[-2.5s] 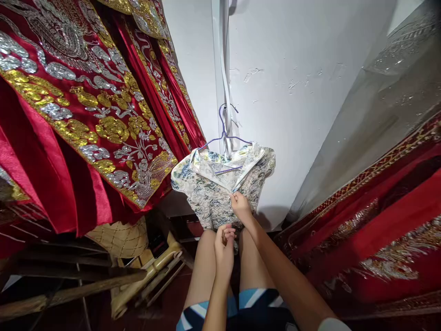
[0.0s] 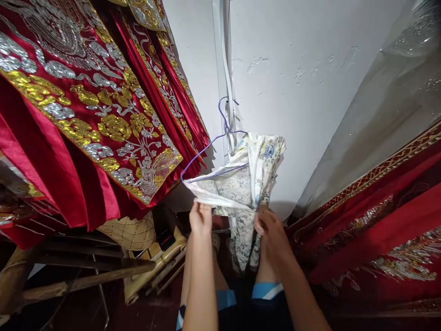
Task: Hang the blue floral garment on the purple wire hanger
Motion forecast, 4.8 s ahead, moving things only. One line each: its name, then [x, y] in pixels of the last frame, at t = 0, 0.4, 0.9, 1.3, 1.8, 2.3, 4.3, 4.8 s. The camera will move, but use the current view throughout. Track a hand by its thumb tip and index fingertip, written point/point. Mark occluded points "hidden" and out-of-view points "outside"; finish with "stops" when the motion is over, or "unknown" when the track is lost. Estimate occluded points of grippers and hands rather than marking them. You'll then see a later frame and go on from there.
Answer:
blue floral garment: [243, 188] [252, 216] [259, 232] [246, 236] [231, 210] [231, 194] [240, 183] [184, 242]
purple wire hanger: [225, 144] [225, 144] [225, 144] [225, 144] [225, 144] [237, 142] [208, 135] [188, 197]
left hand: [196, 196]/[197, 196] [230, 209]/[234, 212] [250, 237]/[256, 225] [242, 231]/[237, 227] [199, 210]/[195, 221] [192, 163]/[194, 156] [186, 158]/[186, 161] unknown
right hand: [256, 212]/[259, 224] [254, 231]/[253, 228] [255, 211]/[256, 213] [249, 214]/[252, 218] [246, 166]/[246, 170] [254, 166]/[260, 172] [302, 130]/[266, 137] [254, 193]/[247, 190]

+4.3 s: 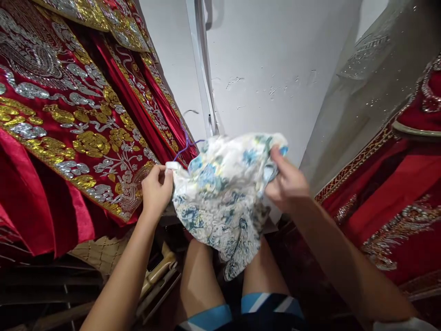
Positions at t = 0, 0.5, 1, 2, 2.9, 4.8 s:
blue floral garment: [224, 193] [168, 259] [224, 205] [210, 202] [221, 198] [238, 202]
purple wire hanger: [188, 150] [169, 211] [237, 147] [222, 154] stops
right hand: [271, 143]/[243, 150] [237, 202]/[231, 199] [296, 164]/[294, 172] [233, 233]/[239, 253] [237, 215]/[236, 227] [250, 236]/[250, 254]

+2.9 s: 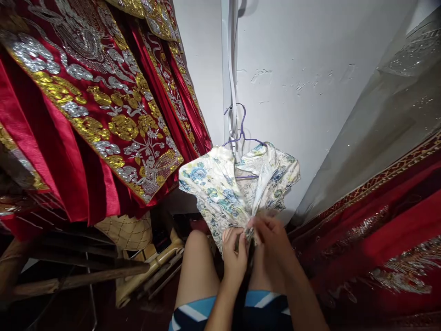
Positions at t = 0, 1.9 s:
blue floral garment: [234, 193] [252, 198]
left hand: [242, 235]/[248, 237] [202, 194]/[205, 190]
right hand: [250, 211]/[248, 222] [262, 233]/[262, 250]

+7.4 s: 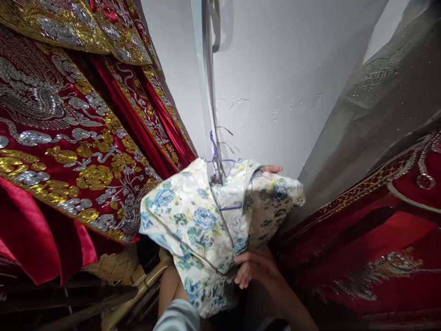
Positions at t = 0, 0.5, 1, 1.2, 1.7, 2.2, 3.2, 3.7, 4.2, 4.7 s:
blue floral garment: [215, 221] [209, 229] [209, 219] [211, 218] [219, 210] [211, 212] [223, 220] [244, 247] [241, 275] [215, 226]
right hand: [248, 267]/[234, 263] [229, 253]/[238, 264] [234, 256]/[238, 271] [235, 258]/[240, 272] [228, 236]/[233, 247] [223, 196]/[222, 206] [230, 241]/[235, 251] unknown

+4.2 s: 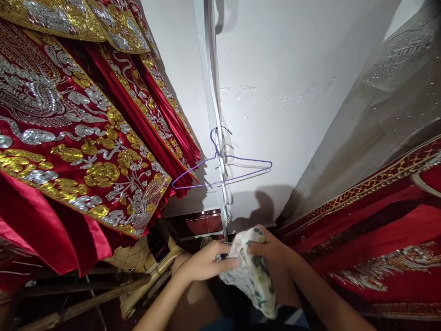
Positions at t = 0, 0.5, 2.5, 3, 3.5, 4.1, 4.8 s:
blue floral garment: [249, 267] [221, 219] [235, 209] [168, 284] [232, 208] [218, 210] [234, 201]
purple wire hanger: [220, 168] [220, 168] [211, 161] [159, 231] [251, 156] [227, 170] [227, 170]
left hand: [236, 260]/[235, 261] [177, 209]/[182, 202] [190, 178]/[187, 181] [182, 179]/[193, 205] [177, 212]/[201, 214] [213, 232]/[208, 225] [230, 236]/[232, 240]
right hand: [245, 245]/[250, 245] [243, 188]/[239, 188] [290, 166]/[274, 164] [241, 209]/[234, 200] [309, 178]/[297, 179] unknown

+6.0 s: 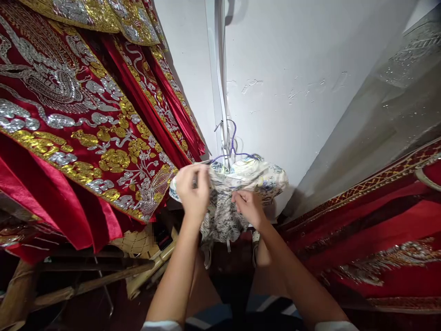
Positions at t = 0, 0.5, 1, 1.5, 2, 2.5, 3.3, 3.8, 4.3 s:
blue floral garment: [229, 198] [229, 201] [232, 208] [238, 234] [235, 221] [227, 213] [244, 211] [243, 211] [236, 209]
purple wire hanger: [233, 157] [233, 157] [233, 157] [233, 157] [233, 157] [240, 165] [241, 162] [238, 163] [234, 159]
left hand: [202, 170]/[204, 171] [172, 178]/[174, 180] [195, 203]/[198, 201] [246, 221]/[250, 223] [204, 230]/[203, 240] [186, 200]/[186, 187] [198, 176]/[205, 174] [191, 170]/[190, 169] [186, 181]/[188, 180]
right hand: [233, 195]/[233, 207] [242, 229]/[244, 240] [240, 241]/[242, 251] [243, 239]/[238, 239] [249, 179]/[242, 172] [260, 185]/[267, 191] [286, 187]/[293, 171] unknown

